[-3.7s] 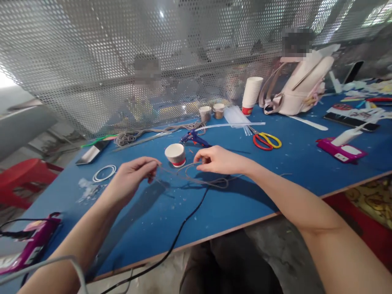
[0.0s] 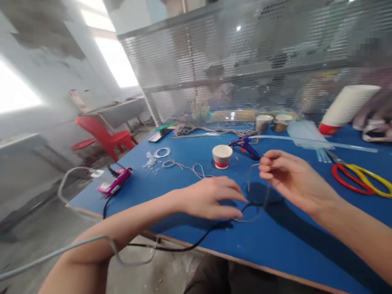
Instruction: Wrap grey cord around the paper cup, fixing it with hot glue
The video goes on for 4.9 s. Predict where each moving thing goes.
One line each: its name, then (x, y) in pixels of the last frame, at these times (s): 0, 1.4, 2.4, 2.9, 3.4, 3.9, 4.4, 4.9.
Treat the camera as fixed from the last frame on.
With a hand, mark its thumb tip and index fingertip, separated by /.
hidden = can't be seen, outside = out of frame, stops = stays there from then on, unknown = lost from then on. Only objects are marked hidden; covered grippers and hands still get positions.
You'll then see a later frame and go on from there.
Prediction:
length of grey cord: (205, 175) (199, 173) (202, 169) (202, 167) (215, 187) (215, 190) (220, 190) (221, 190)
left hand: (239, 215)/(246, 207) (237, 198)/(239, 201) (232, 185)/(229, 195) (233, 187)/(228, 198) (219, 164)/(211, 175) (225, 155)/(223, 156) (216, 157)/(216, 157) (218, 160)/(216, 162)

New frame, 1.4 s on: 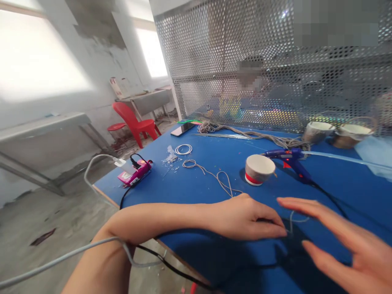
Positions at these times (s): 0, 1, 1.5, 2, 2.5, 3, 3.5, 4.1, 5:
cord-wrapped paper cup: (258, 170) (258, 170) (258, 170) (258, 170) (264, 165) (262, 173) (264, 173) (261, 178) (256, 170)
length of grey cord: (228, 185) (233, 181) (234, 178) (249, 209) (245, 210) (256, 215) (257, 215) (256, 216) (246, 216)
left hand: (283, 238)/(284, 239) (278, 217)/(270, 227) (277, 218)/(266, 230) (259, 181)/(244, 191) (264, 169)/(260, 168) (253, 169)/(251, 169) (255, 173)/(252, 175) (259, 176)/(257, 169) (258, 172)/(251, 162)

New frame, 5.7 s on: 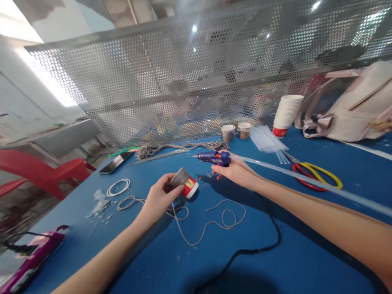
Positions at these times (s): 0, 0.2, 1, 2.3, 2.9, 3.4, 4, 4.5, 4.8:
cord-wrapped paper cup: (185, 184) (186, 186) (187, 188) (187, 193) (189, 192) (189, 192) (188, 187) stops
blue hot glue gun: (216, 158) (224, 187) (218, 200) (219, 201) (221, 198) (221, 197) (220, 203) (219, 203) (223, 194)
left hand: (183, 187)/(182, 179) (186, 190)/(184, 180) (188, 192)/(188, 182) (187, 192)/(189, 184) (188, 195)/(189, 184) (188, 194)/(189, 184) (186, 195)/(186, 185) stops
right hand: (212, 168)/(213, 167) (216, 195)/(220, 193) (211, 207)/(219, 209) (212, 207)/(221, 211) (213, 206)/(223, 210) (213, 205)/(225, 211) (212, 209)/(225, 212) (212, 209)/(225, 212) (215, 202)/(227, 207)

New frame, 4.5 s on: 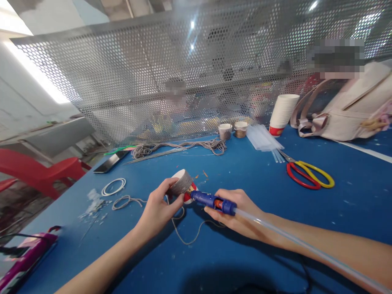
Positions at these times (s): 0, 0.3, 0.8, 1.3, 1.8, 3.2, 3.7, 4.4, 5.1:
cord-wrapped paper cup: (184, 186) (184, 186) (184, 187) (184, 188) (178, 181) (182, 183) (181, 186) (182, 188) (181, 190)
blue hot glue gun: (214, 202) (218, 193) (220, 192) (219, 192) (219, 156) (213, 161) stops
left hand: (181, 194)/(182, 184) (181, 194)/(182, 184) (182, 193)/(181, 184) (181, 193)/(181, 184) (177, 185)/(175, 176) (183, 188)/(181, 177) (183, 192)/(183, 180) (182, 193)/(184, 180) (183, 193)/(184, 184)
right hand: (208, 208)/(221, 211) (211, 201)/(223, 206) (211, 200)/(223, 206) (211, 199)/(223, 205) (215, 166)/(219, 164) (203, 202)/(207, 205) (193, 188)/(194, 192) stops

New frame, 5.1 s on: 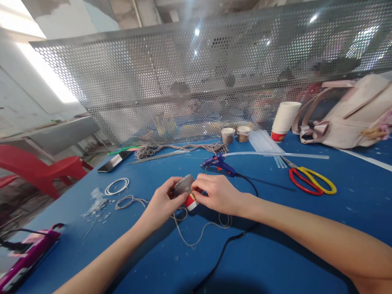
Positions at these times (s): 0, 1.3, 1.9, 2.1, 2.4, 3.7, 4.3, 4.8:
left hand: (188, 194)/(188, 185) (189, 197)/(190, 189) (185, 198)/(187, 189) (185, 198)/(187, 189) (185, 197)/(187, 189) (174, 179)/(183, 187) (175, 178)/(184, 184) (183, 186)/(184, 187)
right hand: (195, 191)/(196, 195) (195, 194)/(197, 197) (195, 193)/(195, 196) (198, 193)/(197, 195) (198, 192)/(199, 194) (197, 192)/(199, 192) (195, 200)/(187, 190) (201, 184)/(196, 181)

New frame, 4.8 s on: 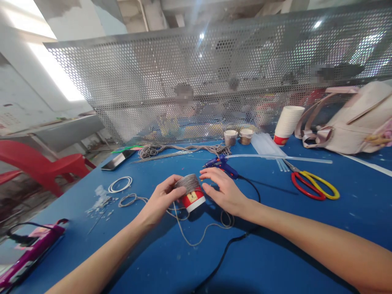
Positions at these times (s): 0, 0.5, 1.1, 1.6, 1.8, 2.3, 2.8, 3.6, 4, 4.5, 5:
cord-wrapped paper cup: (190, 193) (187, 187) (183, 179) stops
left hand: (187, 186)/(187, 187) (175, 180)/(177, 193) (188, 185)/(186, 191) (169, 172)/(173, 166) (154, 176)/(158, 184) (183, 198)/(186, 201) (167, 205)/(167, 219) (80, 248)/(81, 245) (48, 240)/(41, 265) (70, 237)/(76, 219) (82, 254)/(75, 240)
right hand: (204, 185)/(199, 181) (210, 170)/(204, 176) (208, 181)/(203, 184) (224, 194)/(221, 190) (229, 194)/(228, 201) (220, 187)/(218, 192) (216, 183)/(217, 185) (159, 216)/(157, 226) (72, 212)/(86, 212) (87, 217)/(77, 212) (58, 267)/(56, 269)

